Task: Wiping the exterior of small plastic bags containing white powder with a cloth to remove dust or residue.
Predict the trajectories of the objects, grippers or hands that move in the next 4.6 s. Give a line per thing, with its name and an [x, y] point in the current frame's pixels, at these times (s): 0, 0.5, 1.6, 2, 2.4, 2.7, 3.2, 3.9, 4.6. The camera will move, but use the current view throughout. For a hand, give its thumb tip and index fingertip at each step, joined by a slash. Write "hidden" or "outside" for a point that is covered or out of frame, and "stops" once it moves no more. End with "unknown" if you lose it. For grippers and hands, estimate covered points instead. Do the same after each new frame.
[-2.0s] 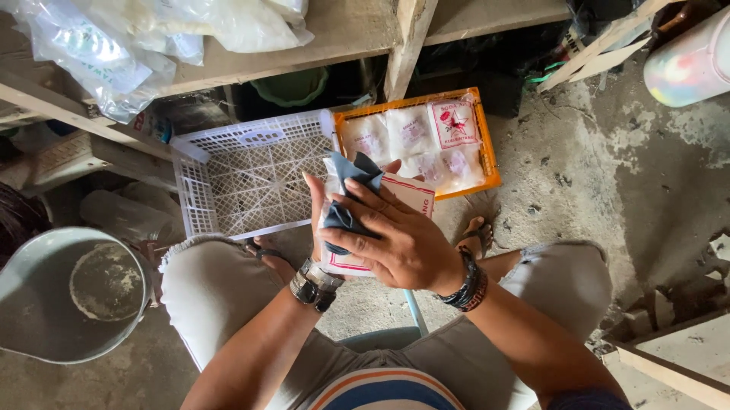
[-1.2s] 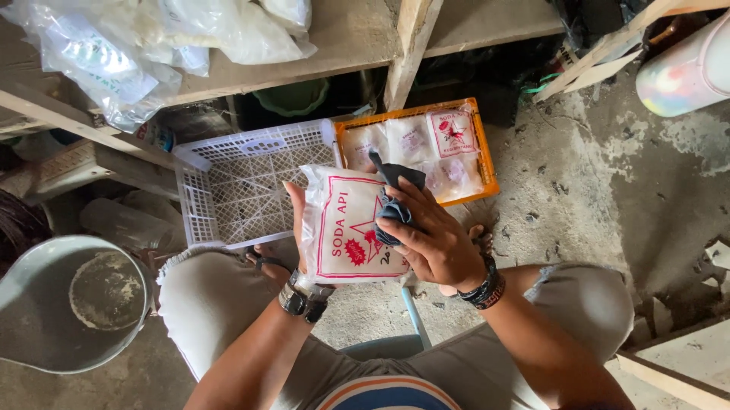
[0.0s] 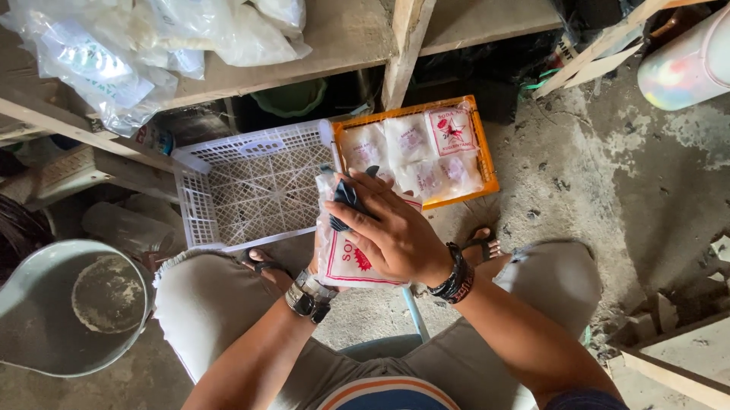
white powder bag with red Soda Api label: [365, 235] [371, 240] [345, 220] [342, 219] [328, 210] [327, 203] [332, 209] [352, 223] [353, 220]
dark gray cloth: [348, 197] [355, 194] [388, 175] [392, 180] [382, 213] [382, 221] [378, 211] [380, 190] [379, 190]
left hand: [289, 178]/[332, 172] [303, 178]/[347, 173] [279, 164]/[357, 150] [287, 161]/[369, 156] [277, 165]/[356, 153] [271, 167]/[350, 152] [269, 172]/[347, 152] [291, 179]/[365, 156] [286, 189]/[355, 158]
right hand: [347, 234]/[327, 207] [359, 222]/[338, 192] [394, 205]/[380, 173] [403, 202]/[389, 170] [396, 229]/[378, 194] [392, 248]/[375, 215] [382, 231]/[369, 194] [378, 197]/[372, 161] [375, 217]/[369, 177]

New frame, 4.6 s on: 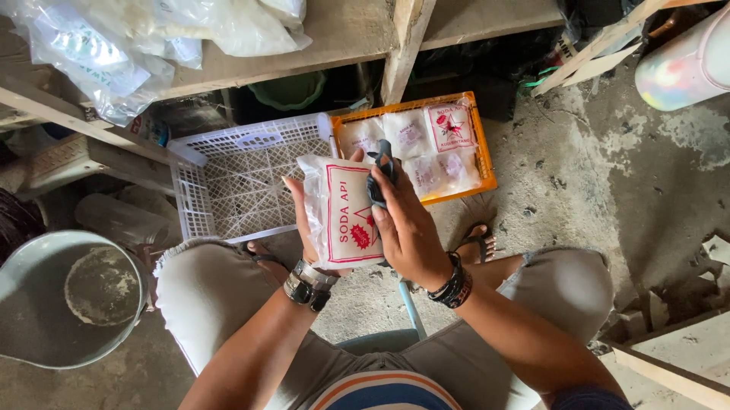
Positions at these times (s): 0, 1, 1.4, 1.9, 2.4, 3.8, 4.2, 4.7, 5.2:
white powder bag with red Soda Api label: [354, 213] [345, 206] [364, 219] [364, 220] [361, 215] [380, 231] [380, 238] stops
dark gray cloth: [381, 182] [362, 213] [372, 204] [371, 205] [352, 208] [360, 200] [371, 206] stops
left hand: [286, 180]/[356, 150] [279, 176]/[352, 143] [319, 184]/[373, 165] [330, 186]/[378, 167] [303, 180]/[359, 158] [330, 208]/[358, 187] [348, 192]/[388, 178] [349, 193]/[385, 177] [354, 197]/[377, 175]
right hand: [376, 210]/[371, 169] [355, 244]/[345, 203] [370, 213]/[363, 173] [369, 210]/[363, 171] [348, 252]/[335, 210] [359, 231]/[347, 194] [367, 212]/[361, 176] stops

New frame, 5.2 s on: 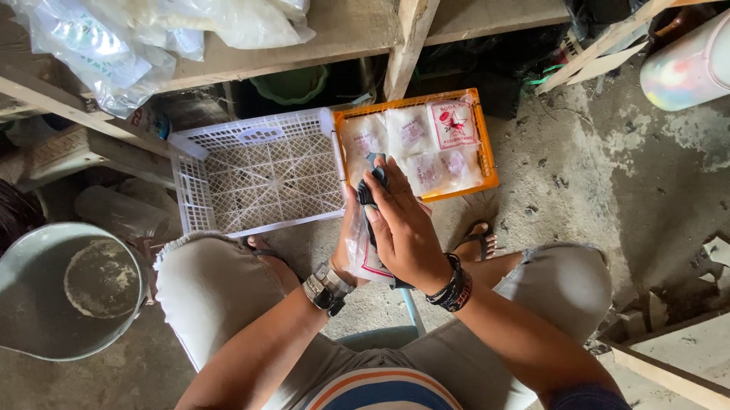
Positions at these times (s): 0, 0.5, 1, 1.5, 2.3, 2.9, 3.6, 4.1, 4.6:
white powder bag with red Soda Api label: [382, 233] [383, 232] [382, 227] [377, 222] [364, 215] [356, 213] [328, 201] [306, 192] [303, 186]
dark gray cloth: [372, 199] [368, 194] [362, 193] [355, 200] [369, 208] [390, 195] [403, 171] hidden hidden
left hand: [356, 192]/[379, 170] [355, 203]/[356, 175] [365, 203]/[346, 171] [353, 219]/[334, 188] [301, 176]/[372, 154] [292, 173]/[369, 149] [237, 167]/[336, 132] [219, 169]/[304, 131] [217, 165]/[301, 126]
right hand: [367, 211]/[361, 175] [364, 214]/[356, 179] [358, 222]/[349, 186] [350, 244]/[336, 207] [367, 243]/[356, 205] [390, 203]/[384, 164] [398, 156]/[393, 133] [329, 146]/[328, 124] [318, 158]/[326, 136]

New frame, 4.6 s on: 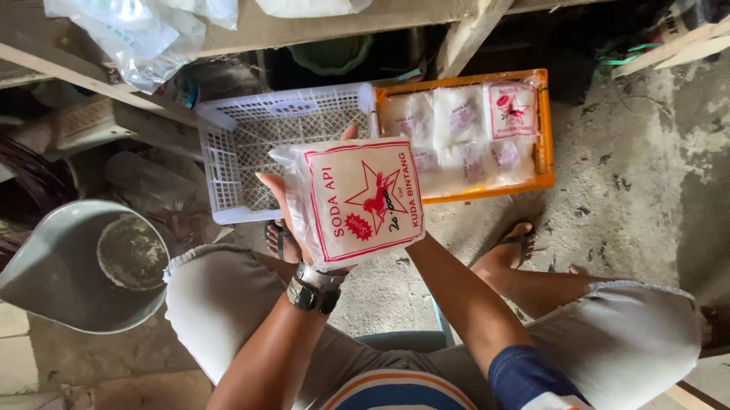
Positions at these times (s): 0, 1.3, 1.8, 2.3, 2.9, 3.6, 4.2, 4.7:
white powder bag with red Soda Api label: [354, 200] [459, 152] [485, 143] [509, 160] [519, 176] [515, 167] stops
left hand: [259, 174]/[356, 127] [449, 101]/[470, 105] [481, 139]/[467, 141] [524, 142]/[503, 135] [536, 147]/[516, 143] [535, 142]/[524, 134] [530, 144]/[533, 132] [529, 157]/[552, 135]
right hand: [370, 163]/[378, 132] [491, 134]/[486, 142] [534, 118]/[524, 138] [558, 145]/[542, 161] [561, 172]/[548, 173] [531, 164]/[538, 173] [512, 173]/[541, 183] [521, 161]/[533, 158]

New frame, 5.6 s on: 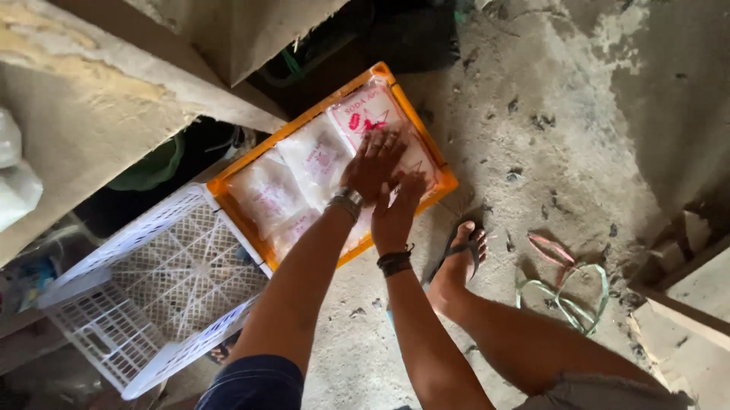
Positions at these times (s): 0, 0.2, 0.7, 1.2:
left hand: [403, 177]/[406, 141] [375, 186]/[377, 148] [331, 173]/[323, 137] [345, 155]/[323, 111]
right hand: [383, 185]/[408, 170] [355, 215]/[374, 192] [353, 237]/[381, 215] [363, 232]/[394, 230]

